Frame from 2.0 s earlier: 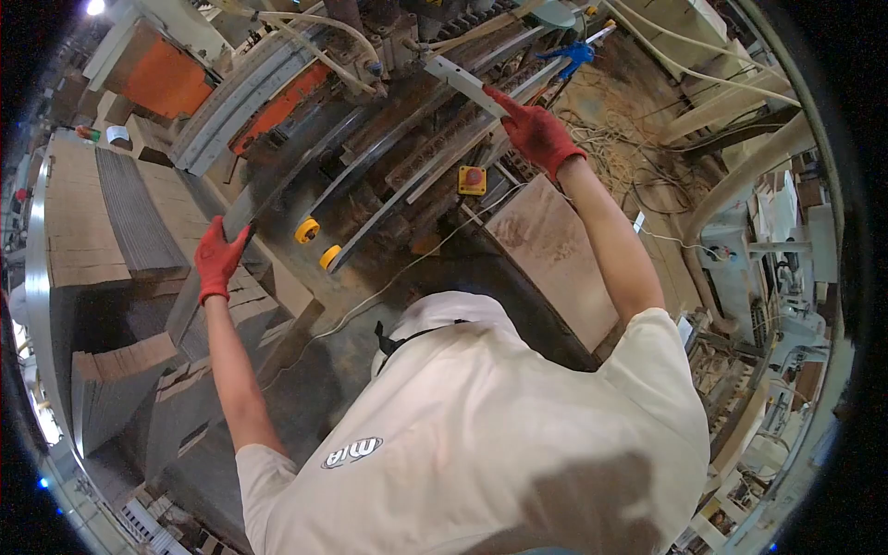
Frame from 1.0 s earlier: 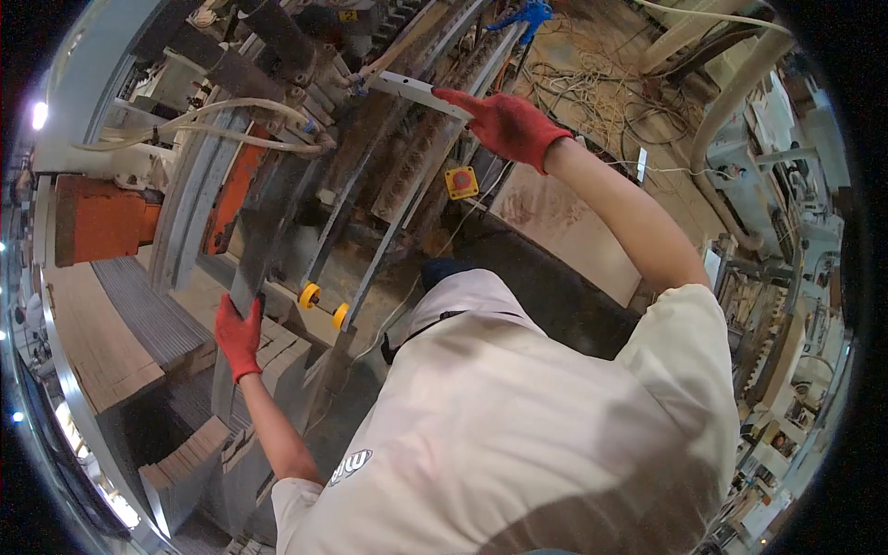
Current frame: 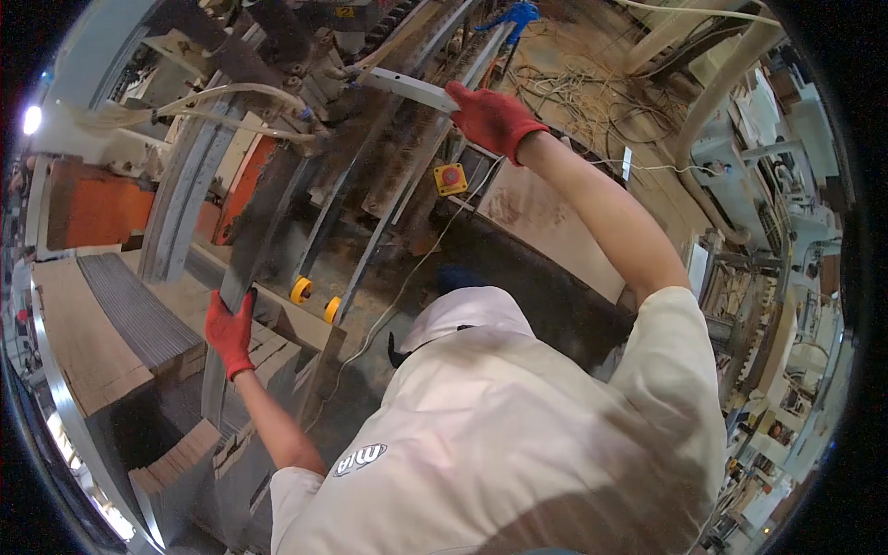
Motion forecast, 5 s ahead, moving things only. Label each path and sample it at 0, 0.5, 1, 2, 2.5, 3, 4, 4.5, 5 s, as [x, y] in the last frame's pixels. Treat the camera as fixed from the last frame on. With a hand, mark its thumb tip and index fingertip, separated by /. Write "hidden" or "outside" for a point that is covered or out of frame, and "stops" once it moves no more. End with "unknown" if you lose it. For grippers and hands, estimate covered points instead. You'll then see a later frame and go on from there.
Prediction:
white flat board with holes: [415, 92] [418, 95] [416, 89] [415, 94] [451, 65] [462, 69] stops
long grey laminated strip: [247, 250] [251, 249] [251, 249] [245, 251] [250, 267] [396, 348] [427, 453] [538, 491] [550, 497]
left hand: [246, 295]/[221, 295] [245, 296]/[217, 294] [246, 297]/[224, 299] [253, 291]/[229, 288] [264, 307]/[235, 294] [379, 429]/[371, 449] [554, 405]/[560, 424] [558, 449]/[573, 451] [564, 467]/[578, 470]
right hand: [450, 112]/[451, 100] [453, 102]/[455, 122] [455, 92]/[462, 127] [447, 109]/[454, 116] [455, 75]/[465, 89] [422, 186]/[435, 140] [364, 429]/[347, 430] [352, 297]/[322, 303] [293, 247]/[295, 239]

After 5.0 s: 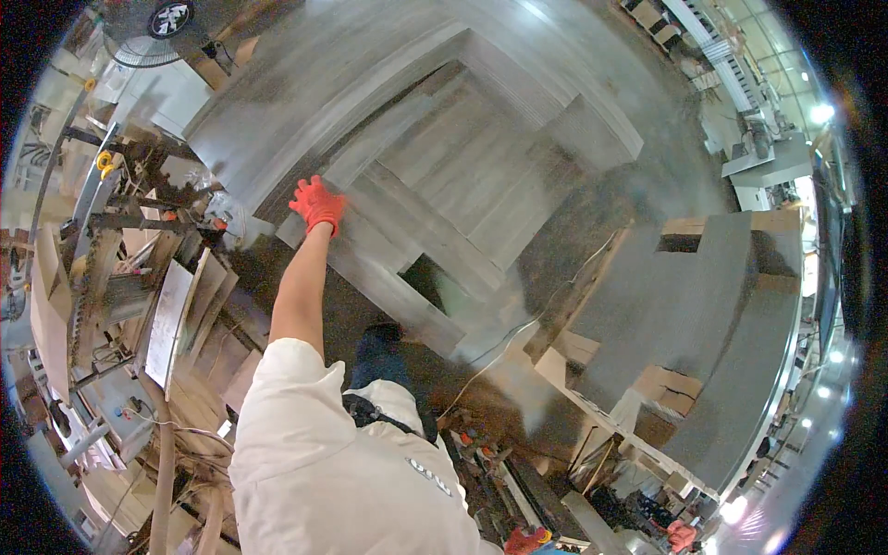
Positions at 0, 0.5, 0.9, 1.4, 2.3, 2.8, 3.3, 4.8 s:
long grey laminated strip: hidden hidden [757, 436] [763, 414] [758, 414] [715, 482] [656, 516] [536, 521]
left hand: [340, 198]/[317, 181] [406, 262]/[396, 235] [589, 432]/[610, 412] [723, 461]/[734, 446] [732, 444]/[727, 442] [704, 506]/[704, 504] [626, 524]/[638, 515] [583, 492]/[596, 497]
right hand: [537, 521]/[534, 519] [527, 538]/[532, 530] [521, 521]/[524, 527] [533, 514]/[529, 519] [535, 518]/[531, 523] [534, 520]/[530, 524] outside outside

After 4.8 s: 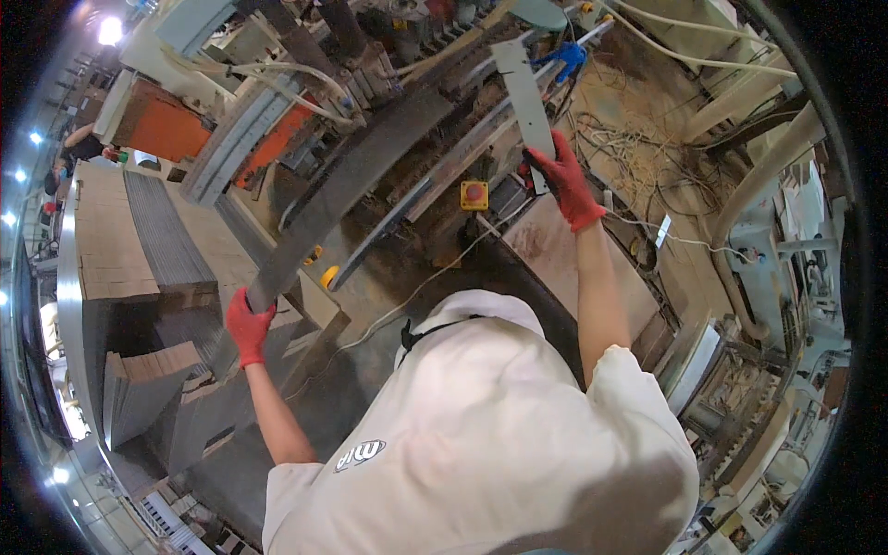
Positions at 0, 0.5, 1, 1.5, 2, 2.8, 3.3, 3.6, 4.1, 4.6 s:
white flat board with holes: [529, 111] [463, 109] [454, 102] [458, 101] [453, 102] stops
long grey laminated strip: [319, 215] [278, 209] [275, 206] [271, 209] [274, 214] [276, 213] [276, 217] [274, 217] [277, 205] [276, 199]
left hand: [271, 299]/[249, 291] [260, 263]/[239, 256] [257, 251]/[239, 245] [258, 251]/[240, 242] [258, 257]/[240, 248] [255, 255]/[239, 246] [254, 257]/[238, 248] [255, 257]/[239, 250] [256, 255]/[239, 246] [260, 251]/[242, 236]
right hand: [532, 149]/[531, 135] [494, 143]/[487, 105] [495, 129]/[476, 97] [495, 125]/[487, 112] [482, 114]/[489, 136] [478, 111]/[494, 150] [478, 117]/[490, 151] [475, 121]/[489, 148] [479, 116]/[488, 130] [478, 129]/[477, 101]

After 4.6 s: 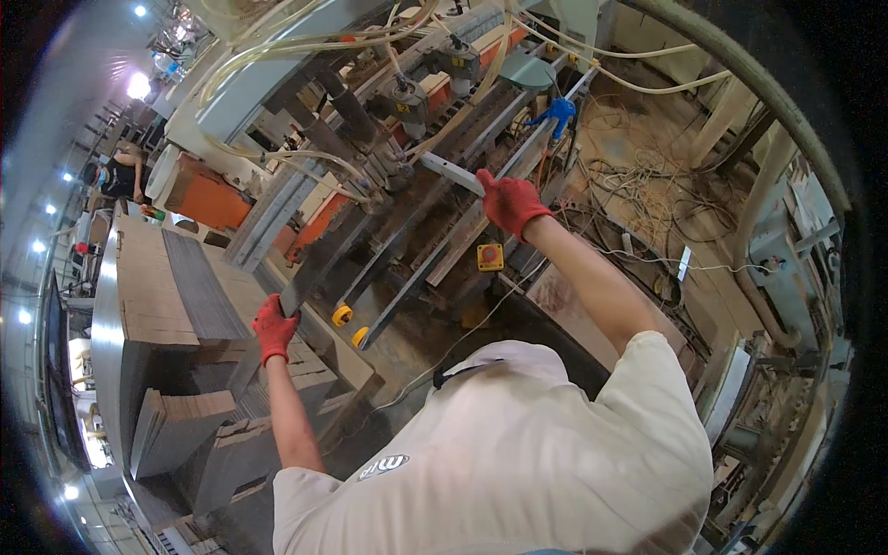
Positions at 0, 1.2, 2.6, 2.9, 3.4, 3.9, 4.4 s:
white flat board with holes: [457, 175] [503, 160] stops
long grey laminated strip: [311, 266] [416, 393] outside outside hidden hidden hidden
long grey laminated strip: hidden hidden hidden hidden hidden [143, 460] [143, 431]
left hand: [296, 313]/[280, 299] [378, 476]/[363, 496] [541, 547]/[554, 552] outside [494, 534]/[498, 544] [250, 449]/[232, 458] [162, 393]/[154, 405]
right hand: [486, 195]/[482, 169] [450, 258]/[453, 224] [383, 306]/[353, 305] [365, 287]/[344, 276] [362, 256]/[356, 256] [381, 329]/[370, 310] [375, 343]/[369, 323]

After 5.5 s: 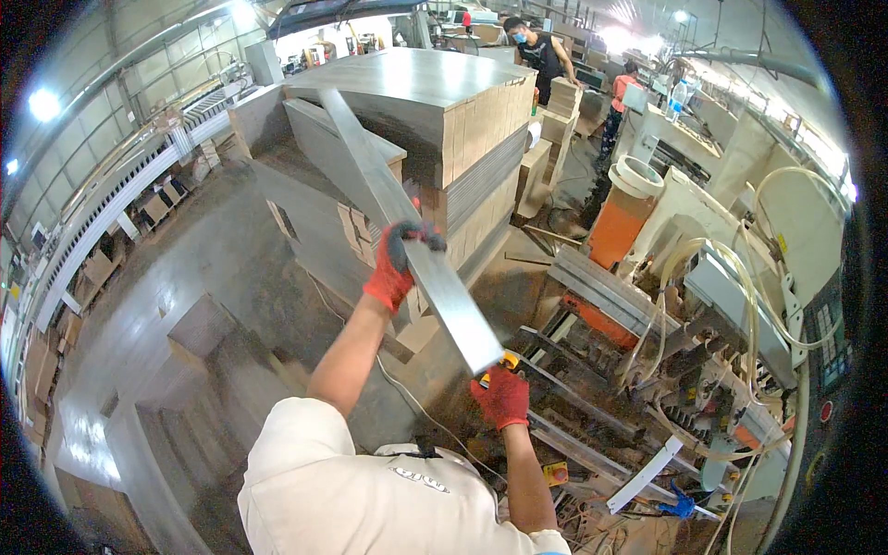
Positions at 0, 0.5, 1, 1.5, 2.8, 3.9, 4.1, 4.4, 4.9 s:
white flat board with holes: [644, 475] [644, 475] [644, 475] [653, 467] [636, 436] stops
long grey laminated strip: [393, 208] [447, 310] [482, 361] [527, 338] [530, 309] stops
left hand: [410, 224]/[416, 202] [405, 304]/[390, 285] [422, 342]/[436, 314] [460, 320]/[474, 301] [494, 300]/[504, 284] stops
right hand: [475, 383]/[492, 377] [524, 376]/[563, 347] [620, 455]/[634, 450] [631, 472]/[649, 479] [618, 463]/[636, 451] [623, 459]/[634, 452] stops

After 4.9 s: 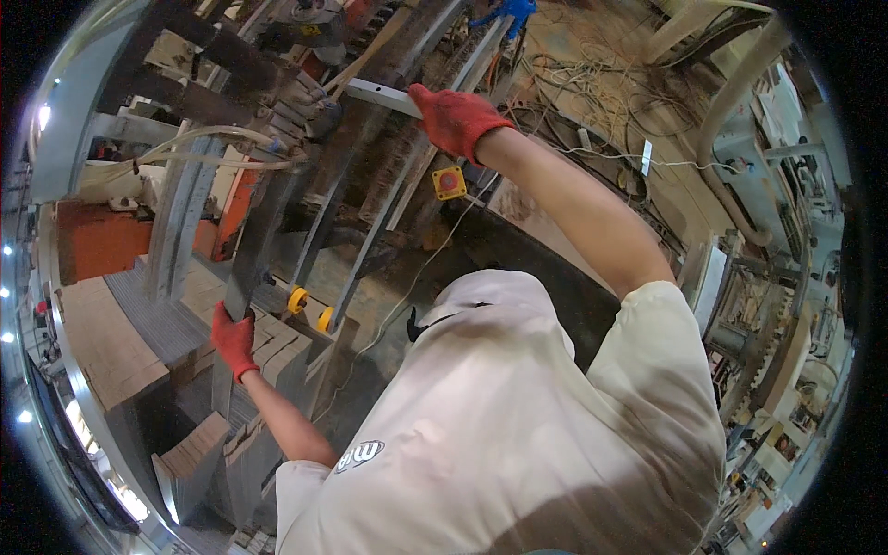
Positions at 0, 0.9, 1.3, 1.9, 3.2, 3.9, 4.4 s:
white flat board with holes: [387, 97] [394, 95] [400, 82] [421, 65] hidden hidden [444, 91]
long grey laminated strip: [250, 259] [252, 269] [249, 267] [365, 341] [549, 498] hidden hidden
left hand: [247, 311]/[225, 301] [258, 303]/[233, 290] [257, 308]/[231, 294] [359, 426]/[333, 433] [562, 474]/[572, 476] [480, 554]/outside outside
right hand: [425, 117]/[420, 101] [433, 111]/[427, 86] [432, 106]/[432, 82] [438, 130]/[444, 96] [303, 242]/[281, 249] [326, 229]/[307, 222] [347, 302]/[341, 276]

